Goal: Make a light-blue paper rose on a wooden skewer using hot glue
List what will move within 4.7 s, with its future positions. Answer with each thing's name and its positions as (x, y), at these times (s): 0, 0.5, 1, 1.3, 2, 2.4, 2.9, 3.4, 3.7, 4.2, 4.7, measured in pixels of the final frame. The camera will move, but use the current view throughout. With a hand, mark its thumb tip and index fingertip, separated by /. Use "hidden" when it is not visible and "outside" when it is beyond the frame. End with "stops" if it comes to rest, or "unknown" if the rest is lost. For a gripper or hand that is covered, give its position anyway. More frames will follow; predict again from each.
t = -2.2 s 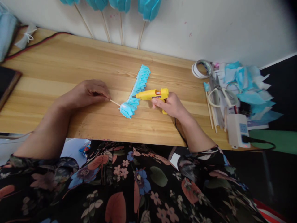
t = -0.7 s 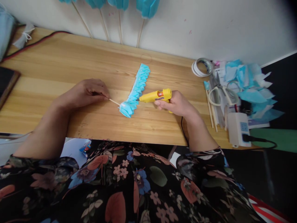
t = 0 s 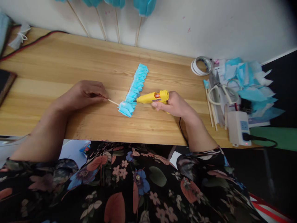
yellow hot glue gun: (155, 97) (159, 95) (156, 91) (154, 93) (152, 94) (153, 94) (153, 94) (157, 95) stops
right hand: (149, 105)/(155, 107) (154, 102)/(159, 107) (151, 97)/(154, 106) (148, 99)/(153, 107) (145, 99)/(152, 106) (146, 99)/(154, 106) (147, 100)/(153, 106) (151, 102)/(157, 106) (152, 103)/(159, 106) (154, 100)/(158, 105) (151, 101)/(158, 105)

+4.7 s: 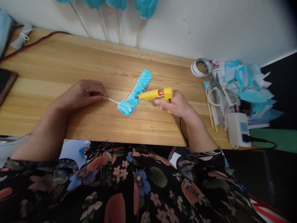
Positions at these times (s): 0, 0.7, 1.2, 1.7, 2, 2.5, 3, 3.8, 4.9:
yellow hot glue gun: (158, 95) (157, 96) (158, 96) (157, 97) (154, 99) (163, 88) (155, 94) (151, 97) (156, 98)
right hand: (151, 102)/(158, 106) (152, 104)/(159, 106) (151, 103)/(156, 104) (151, 104)/(156, 106) (148, 107)/(155, 109) (161, 91)/(158, 102) (150, 101)/(154, 109) (146, 102)/(152, 109) (150, 106)/(158, 109)

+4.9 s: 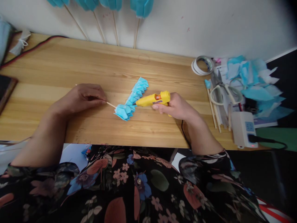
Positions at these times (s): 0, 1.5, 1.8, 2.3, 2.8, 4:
yellow hot glue gun: (155, 99) hidden (166, 87) (157, 95) (154, 96) (170, 77)

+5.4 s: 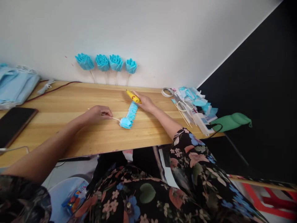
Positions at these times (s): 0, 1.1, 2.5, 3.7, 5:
yellow hot glue gun: (134, 97) (142, 100) (139, 102) (138, 105) (137, 106)
wooden skewer with light-blue paper bud and petal strip: (127, 121) (122, 115) (121, 115) stops
left hand: (112, 117)/(109, 118) (110, 110)/(107, 112) (108, 110)/(105, 111) stops
right hand: (135, 102)/(130, 90) (140, 105)/(141, 109) (138, 106)/(140, 112) (137, 110)/(140, 114) (137, 110)/(140, 114)

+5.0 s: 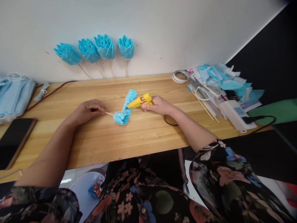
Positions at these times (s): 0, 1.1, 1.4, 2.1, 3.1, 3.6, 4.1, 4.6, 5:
yellow hot glue gun: (141, 101) (142, 102) (141, 103) (141, 105) (142, 101) (142, 100) (145, 99) (145, 98) (146, 95)
right hand: (141, 107)/(146, 111) (141, 109)/(145, 112) (140, 110)/(144, 112) (140, 111)/(146, 113) (140, 107)/(145, 110) (140, 107)/(144, 109) (144, 106)/(149, 109) (144, 104)/(148, 109) (144, 100)/(148, 107)

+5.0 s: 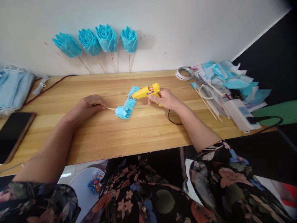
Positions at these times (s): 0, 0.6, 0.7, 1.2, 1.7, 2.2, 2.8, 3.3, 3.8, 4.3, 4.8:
yellow hot glue gun: (148, 92) (147, 94) (146, 96) (144, 97) (144, 97) (145, 97) (147, 96) (147, 96) (146, 96) stops
right hand: (146, 97)/(150, 104) (145, 100)/(149, 106) (144, 101)/(149, 107) (142, 102)/(147, 107) (141, 103)/(148, 107) (143, 103)/(150, 107) (146, 103)/(152, 106) (146, 102)/(152, 107) (144, 103)/(151, 107) stops

